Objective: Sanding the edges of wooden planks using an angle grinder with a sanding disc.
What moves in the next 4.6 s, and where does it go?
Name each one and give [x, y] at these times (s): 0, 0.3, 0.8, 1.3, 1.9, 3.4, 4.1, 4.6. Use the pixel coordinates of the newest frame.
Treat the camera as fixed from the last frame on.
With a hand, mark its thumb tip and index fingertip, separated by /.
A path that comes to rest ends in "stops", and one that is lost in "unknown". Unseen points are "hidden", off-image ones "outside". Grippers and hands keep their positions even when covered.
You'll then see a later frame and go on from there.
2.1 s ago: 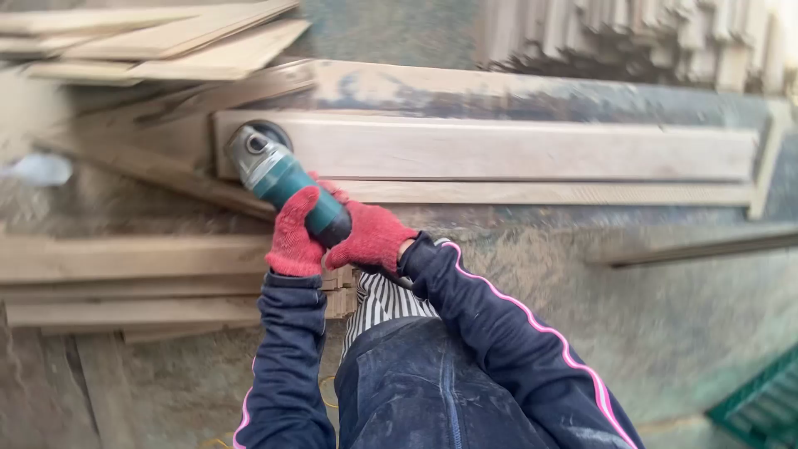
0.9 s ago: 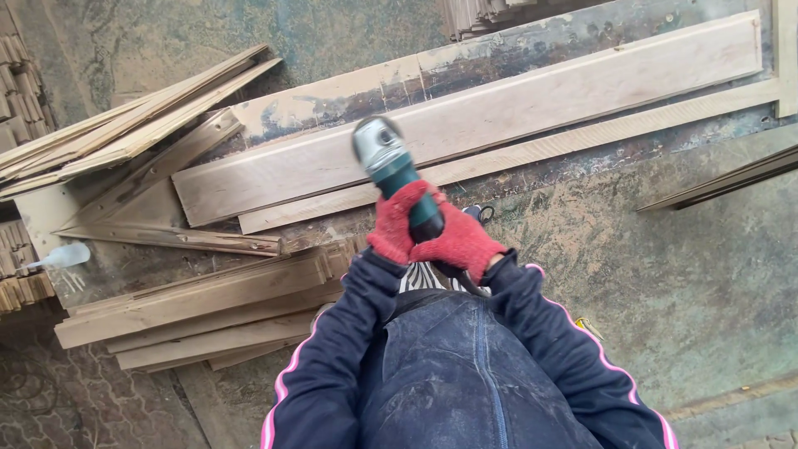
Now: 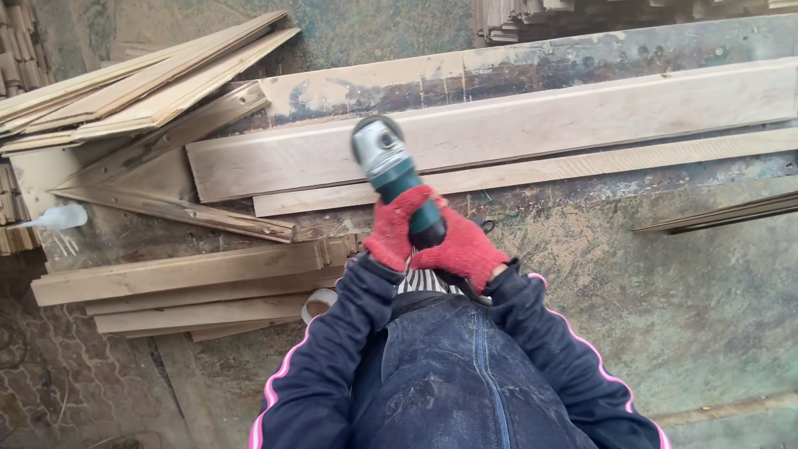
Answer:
teal angle grinder: [395, 177] [459, 172] [540, 172] [380, 192] [556, 191] [470, 191] [411, 186] [422, 186]
left hand: [435, 184]/[419, 177] [497, 182]/[477, 171] [573, 193]/[549, 176] [423, 203]/[402, 190] [592, 214]/[565, 192] [508, 203]/[487, 188] [449, 193]/[432, 185] [455, 194]/[439, 183]
right hand: [402, 268]/[420, 218] [455, 257]/[474, 225] [498, 251]/[524, 231] [385, 283]/[405, 241] [522, 271]/[544, 249] [462, 279]/[480, 244] [417, 274]/[434, 235] [415, 272]/[436, 239]

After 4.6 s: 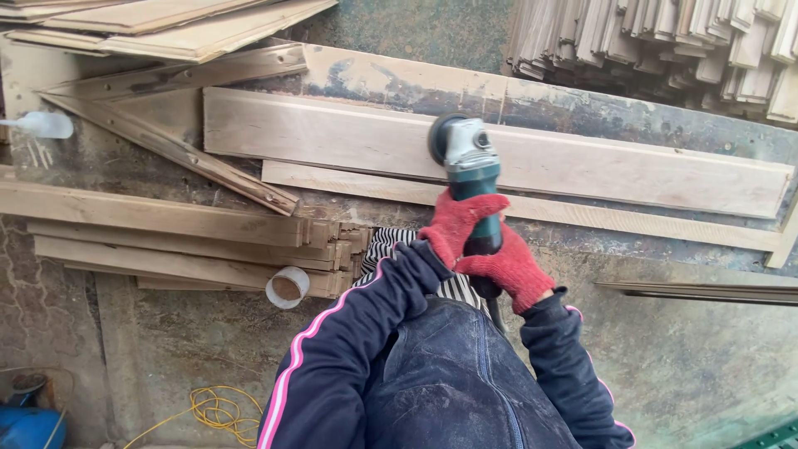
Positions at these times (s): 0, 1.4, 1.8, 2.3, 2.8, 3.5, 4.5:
teal angle grinder: [473, 185] [481, 178] [445, 166] [611, 202] [433, 184] [368, 167] [459, 188]
left hand: [509, 200]/[488, 186] [510, 187]/[491, 177] [487, 179]/[462, 170] [651, 225]/[608, 202] [461, 197]/[443, 183] [401, 176]/[389, 167] [492, 203]/[476, 188]
right hand: [446, 268]/[469, 240] [460, 259]/[483, 237] [433, 257]/[453, 224] [553, 267]/[575, 257] [417, 272]/[440, 244] [361, 258]/[383, 225] [433, 273]/[458, 252]

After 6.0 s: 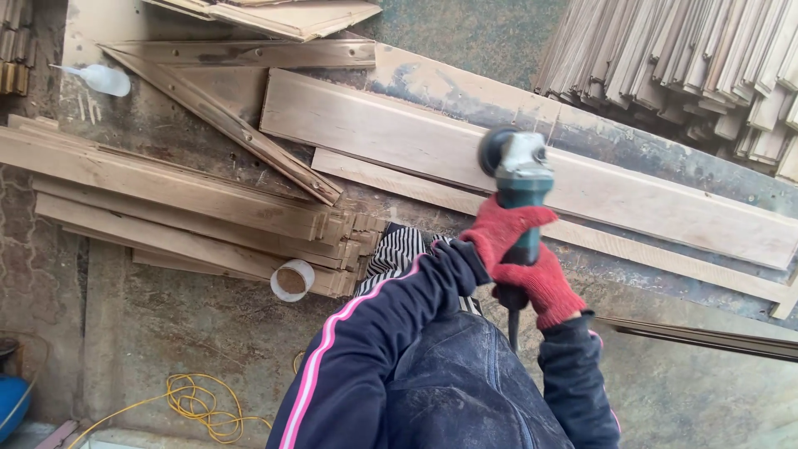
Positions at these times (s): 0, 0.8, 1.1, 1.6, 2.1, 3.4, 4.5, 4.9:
teal angle grinder: [521, 197] [504, 196] [419, 178] [513, 197] [524, 199] [622, 245] [572, 219] [572, 213]
left hand: [562, 212]/[536, 196] [536, 219]/[511, 198] [455, 194]/[439, 184] [538, 214]/[522, 196] [555, 219]/[533, 201] [652, 270]/[624, 244] [614, 247]/[587, 229] [604, 239]/[582, 220]
right hand: [470, 276]/[496, 255] [468, 283]/[491, 261] [406, 269]/[423, 235] [479, 277]/[500, 252] [480, 279]/[503, 260] [582, 305]/[597, 293] [546, 297]/[556, 268] [532, 284]/[548, 263]

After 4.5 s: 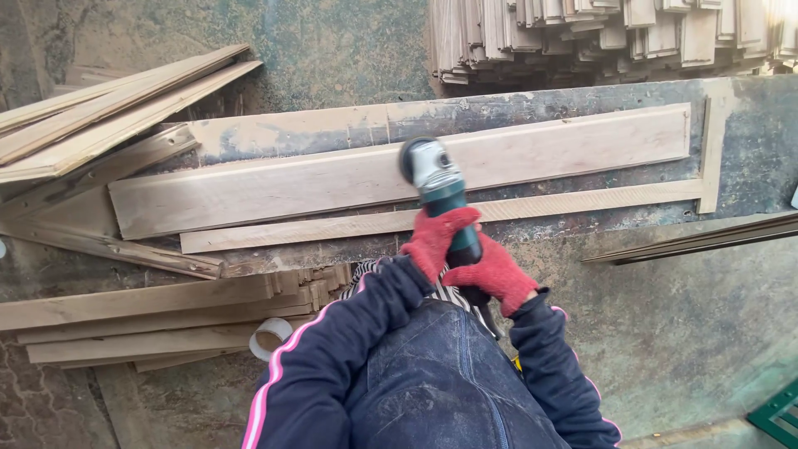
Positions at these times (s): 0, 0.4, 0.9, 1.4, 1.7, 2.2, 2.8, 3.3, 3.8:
teal angle grinder: [443, 200] [439, 194] [508, 188] [491, 195] [507, 195] [469, 192] [508, 193] [526, 192] [561, 197]
left hand: [484, 214]/[465, 202] [472, 210]/[455, 196] [539, 205]/[516, 190] [526, 209]/[498, 197] [537, 209]/[510, 195] [504, 201]/[477, 193] [544, 207]/[515, 194] [564, 211]/[537, 194] [585, 212]/[562, 196]
right hand: [440, 285]/[454, 250] [420, 278]/[441, 249] [488, 266]/[503, 244] [475, 274]/[489, 248] [488, 274]/[503, 251] [460, 273]/[474, 243] [497, 273]/[508, 246] [496, 275]/[510, 251] [539, 245]/[541, 231]

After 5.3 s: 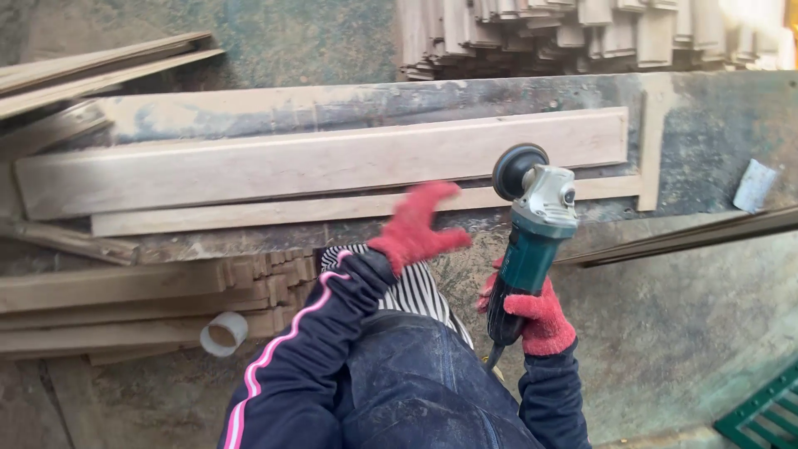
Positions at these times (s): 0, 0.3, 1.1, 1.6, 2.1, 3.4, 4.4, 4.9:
teal angle grinder: [534, 237] [407, 211] [282, 220] [369, 203] [355, 206] [160, 236] [318, 224] [140, 243]
left hand: [467, 237]/[458, 187] [431, 223]/[421, 207] [312, 223]/[311, 216] [395, 211]/[392, 197] [386, 211]/[380, 198] [190, 228]/[195, 221] [343, 236]/[341, 218] [170, 234]/[179, 228]
right hand: [505, 310]/[499, 267] [391, 285]/[397, 251] [259, 292]/[274, 262] [342, 262]/[354, 241] [328, 271]/[340, 246] [150, 299]/[174, 273] [299, 294]/[308, 266] [124, 314]/[142, 284]

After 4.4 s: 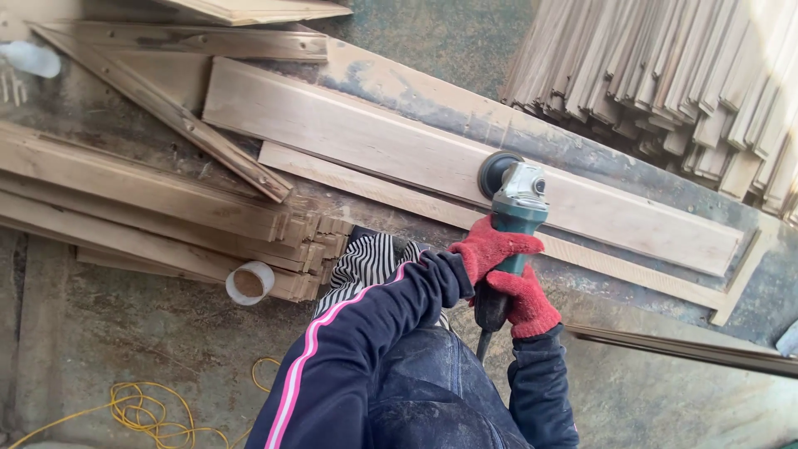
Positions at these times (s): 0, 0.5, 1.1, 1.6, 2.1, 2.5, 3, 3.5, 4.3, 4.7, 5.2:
teal angle grinder: [512, 224] [332, 165] [450, 204] [512, 233] [433, 218] [481, 238] [417, 211] [580, 254] [531, 246] [497, 239] [437, 223]
left hand: [537, 247]/[518, 225] [360, 168]/[354, 163] [473, 219]/[462, 205] [532, 259]/[518, 236] [460, 228]/[446, 215] [505, 254]/[492, 232] [442, 220]/[427, 208] [599, 276]/[581, 253] [553, 263]/[536, 240] [522, 257]/[506, 236] [465, 233]/[452, 215]
right hand: [479, 283]/[486, 259] [309, 234]/[322, 208] [420, 271]/[429, 242] [475, 292]/[481, 267] [405, 288]/[415, 260] [442, 292]/[454, 267] [405, 276]/[414, 250] [546, 298]/[549, 280] [496, 296]/[501, 275] [467, 297]/[474, 275] [409, 290]/[417, 263]

